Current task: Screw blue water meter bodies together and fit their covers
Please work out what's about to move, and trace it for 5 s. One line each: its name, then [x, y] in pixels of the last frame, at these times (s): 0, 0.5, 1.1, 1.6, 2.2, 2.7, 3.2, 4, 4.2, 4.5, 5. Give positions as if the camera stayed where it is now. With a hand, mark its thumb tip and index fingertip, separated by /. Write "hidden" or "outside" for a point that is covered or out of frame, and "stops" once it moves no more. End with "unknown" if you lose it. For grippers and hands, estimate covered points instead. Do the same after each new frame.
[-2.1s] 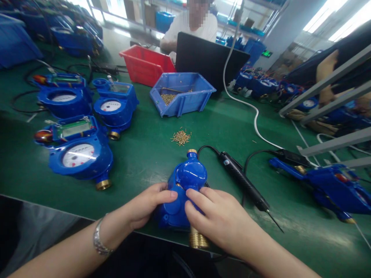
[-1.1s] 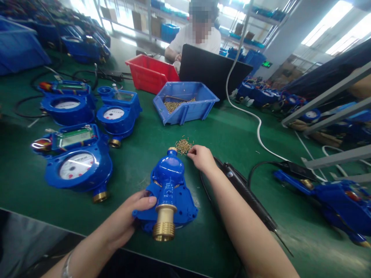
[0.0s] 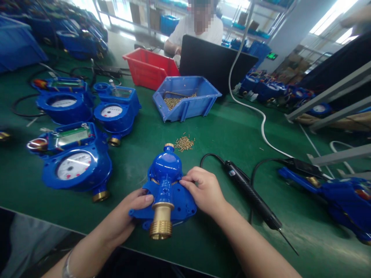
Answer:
blue water meter with brass fittings: [165, 190] [165, 190] [165, 190] [166, 191] [189, 197] [189, 196] [189, 199] stops
black electric screwdriver: [253, 195] [253, 195] [253, 195] [253, 195] [361, 191] [288, 150] [255, 153] [330, 223] [337, 241] [316, 222] [279, 206]
left hand: [155, 195]/[159, 196] [157, 196]/[158, 197] [156, 195]/[161, 195] [158, 196]/[163, 193] [183, 199]/[188, 194] [181, 197]/[185, 191] [181, 196]/[182, 188] [183, 199]/[187, 192] [182, 198]/[186, 191] [182, 197]/[186, 191] [183, 198]/[182, 190]
right hand: [181, 180]/[180, 185] [189, 148]/[191, 147] [192, 196]/[193, 200] [208, 198]/[209, 190] [334, 180]/[363, 159] [244, 159]/[259, 138] [226, 162]/[234, 152] outside [358, 228]/[368, 186] [284, 212]/[295, 184] [257, 203]/[265, 187]

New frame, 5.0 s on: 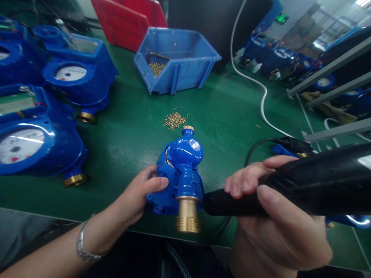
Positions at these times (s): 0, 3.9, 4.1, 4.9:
blue water meter with brass fittings: [181, 179] [208, 181] [208, 181] [209, 177]
black electric screwdriver: [296, 188] hidden [336, 166] [274, 133]
left hand: [171, 179]/[172, 170] [199, 173]/[196, 182] [194, 171]/[185, 154] [198, 179]/[187, 164]

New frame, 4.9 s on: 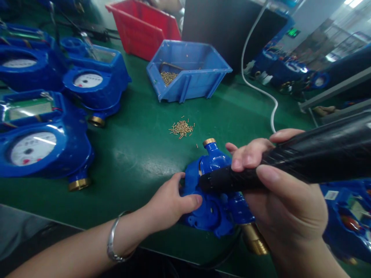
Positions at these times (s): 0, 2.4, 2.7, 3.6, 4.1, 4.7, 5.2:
blue water meter with brass fittings: [214, 195] [218, 206] [215, 199] [213, 191] [208, 193] [222, 222] [208, 186]
black electric screwdriver: [293, 161] hidden hidden hidden [272, 185] [265, 171] [266, 187]
left hand: [203, 196]/[191, 176] [190, 193]/[190, 178] [206, 195]/[196, 178] [203, 193]/[194, 176] [196, 195]/[182, 176] [219, 186]/[212, 153] [270, 256]/[250, 211]

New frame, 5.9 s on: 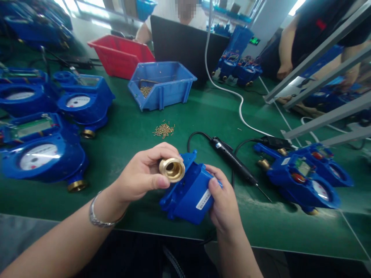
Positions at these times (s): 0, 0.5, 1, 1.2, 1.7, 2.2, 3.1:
blue water meter with brass fittings: [188, 189] [186, 190] [195, 172] [200, 166] [191, 171] [173, 172] [170, 177]
left hand: [174, 180]/[181, 165] [165, 185]/[170, 167] [190, 153]/[188, 145] [203, 143]/[200, 140] [218, 147]/[201, 150] [195, 137]/[182, 147] [143, 143]/[147, 153]
right hand: [210, 178]/[203, 168] [211, 175]/[203, 169] [211, 146]/[202, 151] [213, 139]/[200, 145] unknown

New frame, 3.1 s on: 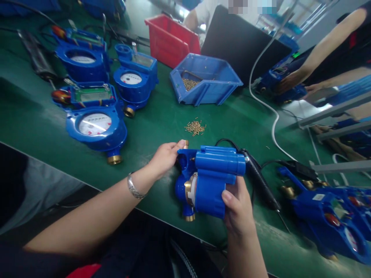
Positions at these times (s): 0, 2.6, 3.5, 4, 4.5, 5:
blue water meter with brass fittings: [208, 181] [182, 179] [176, 170] [188, 162] [205, 168] [209, 172]
left hand: [186, 139]/[185, 149] [183, 202]/[188, 166] [184, 199]/[178, 167] [192, 195]/[188, 180] [198, 185]/[190, 158] [194, 156]/[195, 154]
right hand: [224, 188]/[229, 159] [171, 198]/[181, 170] [181, 205]/[191, 171] [181, 179]/[206, 135] [219, 164]/[226, 153] [225, 167]/[228, 156]

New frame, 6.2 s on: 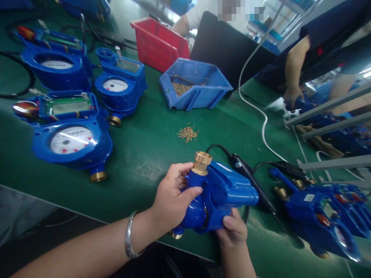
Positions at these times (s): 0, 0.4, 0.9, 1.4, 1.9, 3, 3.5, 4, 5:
blue water meter with brass fittings: [212, 199] [213, 200] [210, 199] [205, 207] [207, 203] [162, 114] [162, 117] stops
blue water meter with exposed display: [319, 224] [319, 224] [319, 224] [319, 224] [319, 224] [319, 224] [315, 224] [306, 225] [191, 199]
left hand: [201, 187]/[192, 167] [199, 189]/[190, 168] [199, 186]/[191, 166] [205, 189]/[201, 168] [202, 176]/[191, 158] [160, 140]/[161, 126] unknown
right hand: [224, 213]/[210, 187] [223, 220]/[210, 186] [221, 222]/[209, 188] [221, 212]/[210, 192] [229, 199]/[217, 190] [167, 130]/[178, 123] [367, 232]/[366, 231] [337, 235]/[324, 223] [218, 206]/[218, 187]

